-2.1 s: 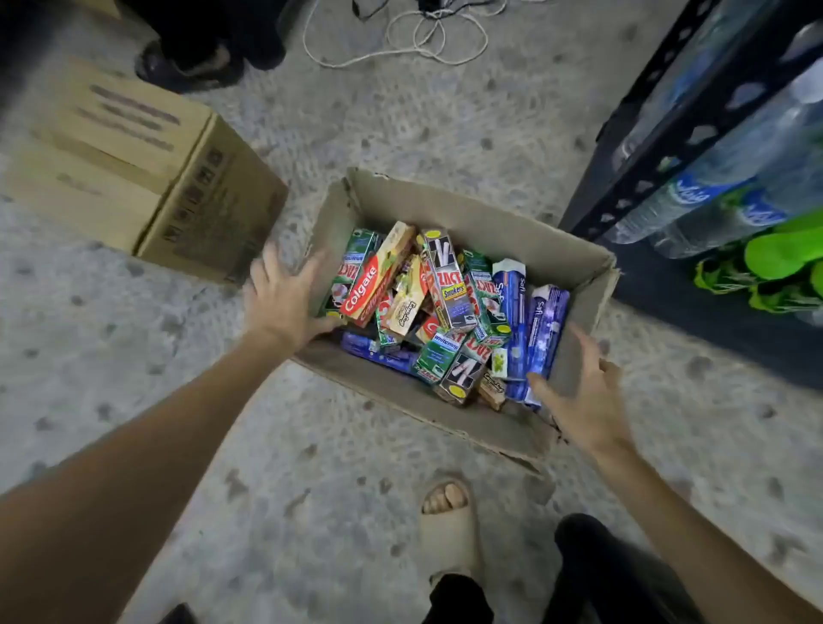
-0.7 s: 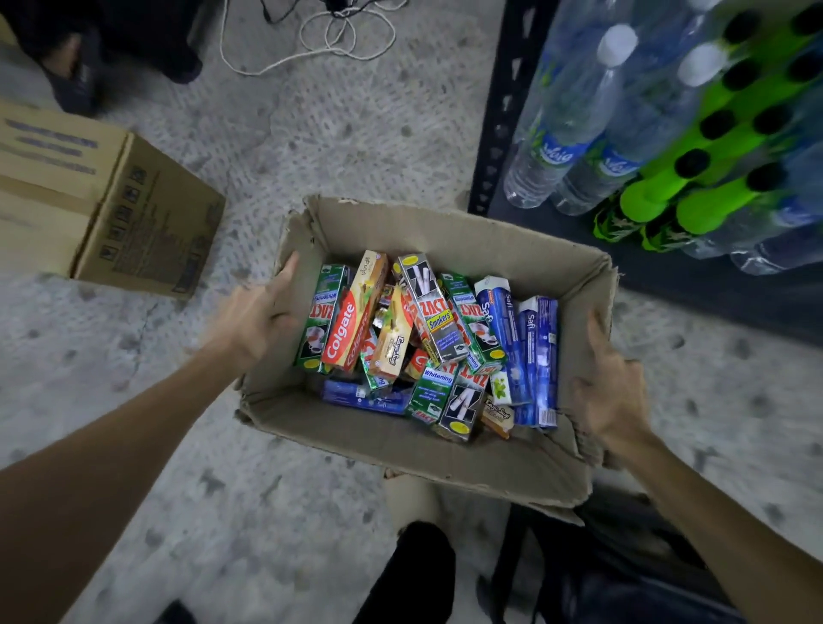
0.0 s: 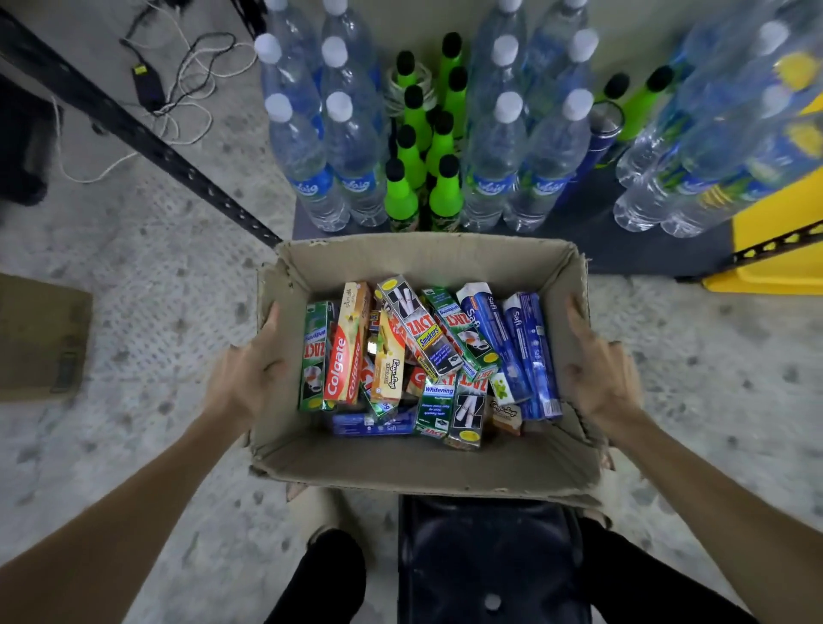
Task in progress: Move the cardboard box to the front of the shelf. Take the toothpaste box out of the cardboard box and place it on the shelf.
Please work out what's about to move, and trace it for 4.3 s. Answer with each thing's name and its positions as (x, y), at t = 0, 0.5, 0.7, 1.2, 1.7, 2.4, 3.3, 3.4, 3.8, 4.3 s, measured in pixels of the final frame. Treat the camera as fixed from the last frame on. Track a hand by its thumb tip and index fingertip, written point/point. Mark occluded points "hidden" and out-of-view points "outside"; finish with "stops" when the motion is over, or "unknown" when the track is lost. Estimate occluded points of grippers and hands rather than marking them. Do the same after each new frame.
open cardboard box: (427, 365) (549, 342) (548, 334) (539, 332) (547, 365) (568, 391) stops
black and silver Zact Smokers toothpaste box: (419, 327) (503, 319) (500, 312) (494, 309) (492, 313) (491, 314) (475, 312) (472, 311) (460, 258) outside
green Zact Whitening toothpaste box: (460, 331) (536, 322) (532, 315) (527, 309) (526, 315) (523, 315) (531, 310) (536, 307) (649, 236) hidden
red and cream Colgate toothpaste box: (390, 355) (492, 339) (493, 331) (487, 328) (487, 346) (492, 351) stops
blue Safi toothpaste box: (495, 342) (575, 332) (569, 325) (561, 321) (560, 333) stops
green Zact Whitening toothpaste box: (436, 403) (519, 385) (515, 374) (510, 367) stops
black and silver Zact Smokers toothpaste box: (468, 412) (543, 394) (538, 382) (533, 376) stops
green Zact Whitening toothpaste box: (377, 392) (458, 380) (457, 367) (450, 360) (449, 364) (446, 367) (446, 367) (446, 367) (446, 367) hidden
red and cream Colgate toothpaste box: (347, 342) (452, 328) (454, 320) (448, 317) (448, 332) (446, 344) stops
blue Safi toothpaste box: (530, 355) (609, 344) (600, 337) (589, 332) (588, 343) (598, 343) stops
left hand: (277, 357)/(270, 297) (368, 346)/(368, 290) (376, 336)/(375, 285) (372, 328)/(372, 283) (395, 338)/(379, 283) (412, 336)/(388, 284) (463, 318)/(463, 284) (457, 319)/(455, 282) (442, 283)/(430, 208) outside
right hand: (587, 365)/(574, 289) (655, 345)/(645, 281) (641, 339)/(635, 281) (622, 339)/(618, 283) (594, 334)/(611, 292) (548, 352)/(575, 331) (554, 325)/(566, 287) (561, 323)/(570, 287) (713, 258)/(709, 225) unknown

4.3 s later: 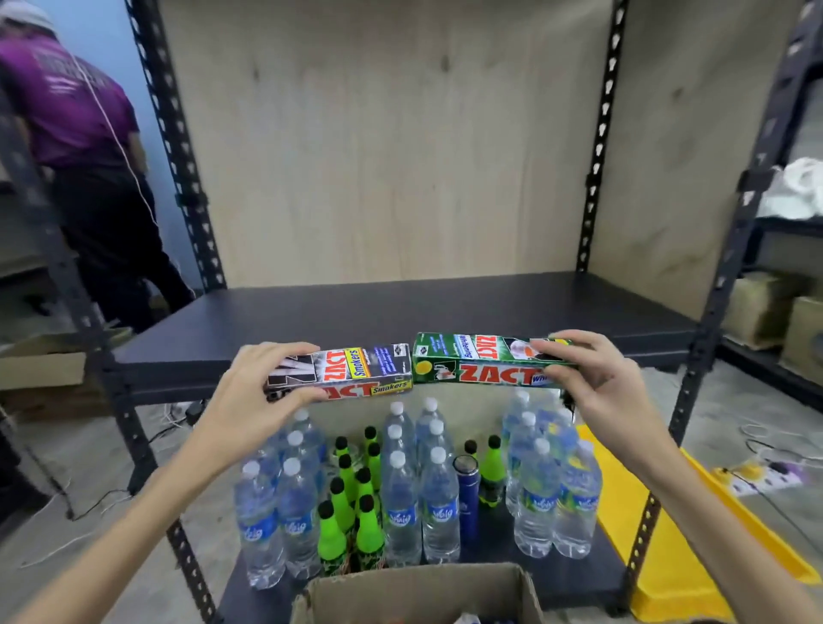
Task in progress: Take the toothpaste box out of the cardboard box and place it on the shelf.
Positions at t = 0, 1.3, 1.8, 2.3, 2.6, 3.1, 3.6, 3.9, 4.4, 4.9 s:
black and silver Zact Smokers toothpaste box: (341, 372) (430, 283) (428, 277) stops
green Zact Whitening toothpaste box: (489, 359) (514, 275) (507, 271) stops
red and cream Colgate toothpaste box: outside outside outside outside outside outside outside outside outside (400, 611)
blue Safi toothpaste box: outside outside outside outside outside outside outside outside outside (465, 617)
left hand: (322, 392)/(317, 351) (427, 282)/(392, 265) (425, 277)/(401, 261) (432, 278)/(403, 259) (433, 285)/(398, 257) (441, 409)/(421, 378) outside/(371, 616) outside outside outside/(382, 602)
right hand: (551, 368)/(538, 344) (530, 283)/(530, 267) (521, 277)/(535, 243) (522, 275)/(543, 243) (517, 284)/(540, 254) (458, 425)/(483, 388) outside/(474, 619) outside outside outside/(476, 612)

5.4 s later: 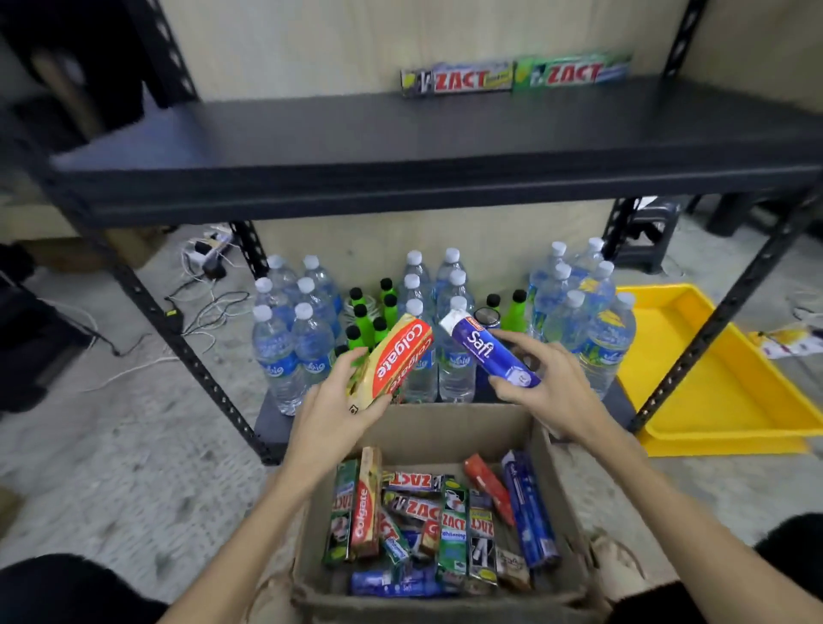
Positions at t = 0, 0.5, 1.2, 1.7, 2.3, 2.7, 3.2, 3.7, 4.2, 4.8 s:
red and cream Colgate toothpaste box: (391, 363) (377, 146) (434, 91) (448, 96) (468, 88) (462, 92) (455, 89) stops
blue Safi toothpaste box: (491, 350) (595, 151) (587, 100) (572, 91) (573, 78) (568, 79) (583, 75) stops
left hand: (393, 399)/(370, 349) (368, 213)/(360, 145) (421, 102)/(417, 80) (426, 100)/(438, 68) (453, 88)/(460, 61) (455, 88)/(415, 45) (467, 93)/(422, 43) (494, 184)/(454, 120) (429, 456)/(411, 426) (444, 510)/(428, 494)
right hand: (497, 387)/(492, 336) (586, 182)/(567, 102) (580, 97)/(566, 67) (587, 59)/(577, 59) (576, 86)/(576, 44) (571, 88)/(590, 38) (564, 86)/(594, 32) (532, 208)/(570, 148) (479, 469)/(498, 439) (451, 526)/(492, 503)

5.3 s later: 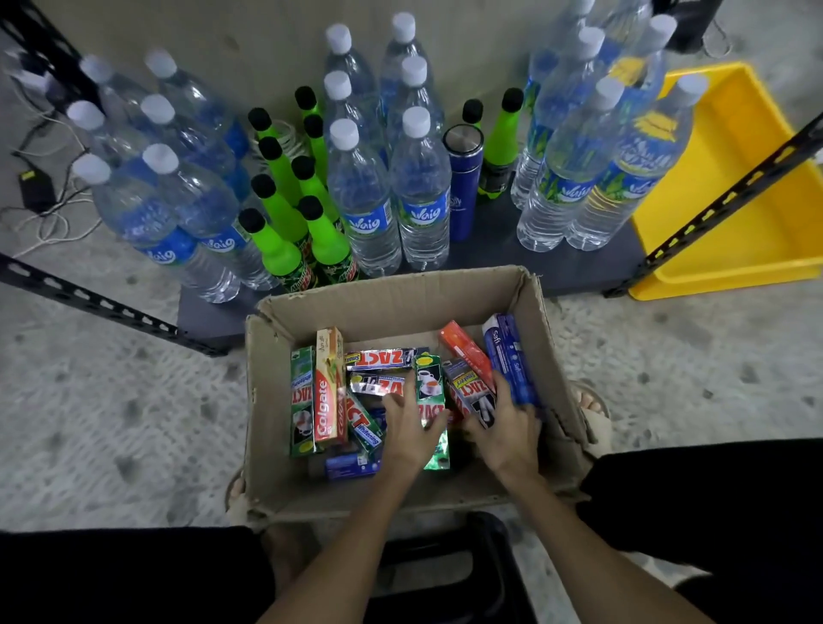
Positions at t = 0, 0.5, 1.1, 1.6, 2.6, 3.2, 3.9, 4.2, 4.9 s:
green Zact Whitening toothpaste box: (431, 409) (431, 388) (321, 265) hidden outside outside outside stops
black and silver Zact Smokers toothpaste box: (471, 392) (479, 364) (487, 230) outside outside outside outside stops
left hand: (450, 411)/(411, 369) (447, 417)/(411, 376) (322, 326)/(301, 239) unknown
right hand: (466, 417)/(497, 372) (479, 400)/(506, 363) (496, 295)/(528, 222) unknown

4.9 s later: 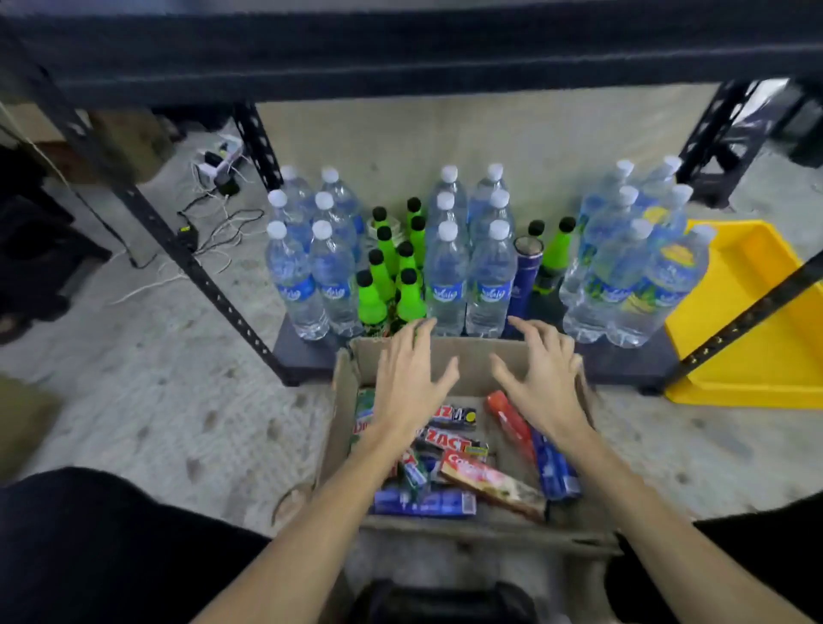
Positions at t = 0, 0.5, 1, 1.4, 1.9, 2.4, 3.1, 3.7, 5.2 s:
green Zact Whitening toothpaste box: (411, 470) (412, 470) (412, 471) (423, 457) (441, 400) (429, 142) outside outside outside
red and cream Colgate toothpaste box: (492, 485) (480, 463) (479, 469) (484, 434) (508, 387) (666, 158) outside outside outside
left hand: (454, 358)/(433, 320) (445, 461)/(430, 419) (403, 481)/(423, 453) (409, 465)/(426, 441) (441, 414)/(444, 370) (444, 198)/(445, 105) outside outside outside
right hand: (493, 358)/(513, 322) (469, 474)/(487, 429) (494, 496)/(492, 452) (496, 475)/(502, 429) (521, 419)/(526, 372) (669, 218)/(682, 137) outside outside outside

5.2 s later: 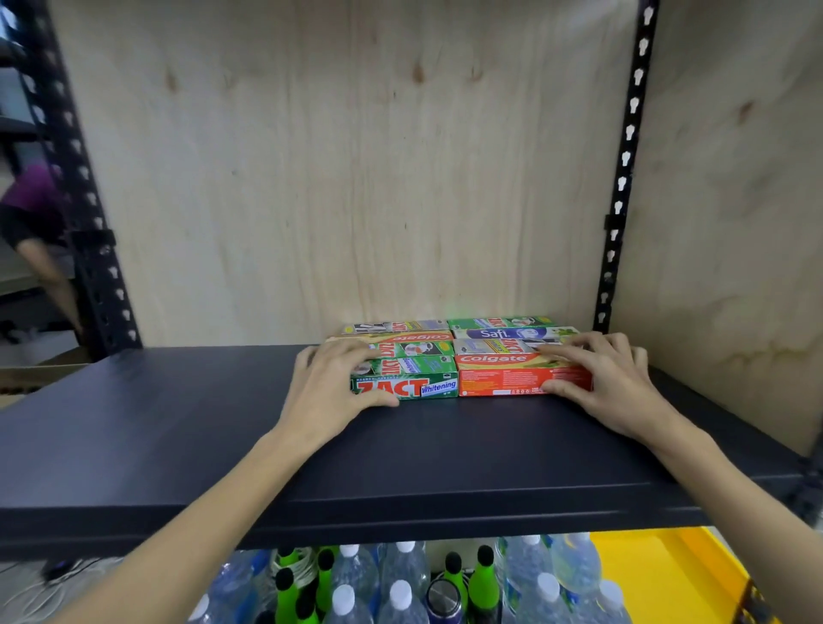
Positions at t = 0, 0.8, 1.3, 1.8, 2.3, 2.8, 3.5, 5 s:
red and cream Colgate toothpaste box: outside outside outside outside outside outside outside (193, 572)
blue Safi toothpaste box: outside outside outside outside outside outside outside (541, 486)
left hand: (402, 395)/(381, 352) (380, 395)/(354, 341) (372, 528)/(345, 449) outside outside outside outside (325, 471)/(333, 416)
right hand: (544, 380)/(540, 341) (524, 408)/(533, 353) (454, 539)/(474, 470) outside outside outside outside (572, 470)/(551, 416)

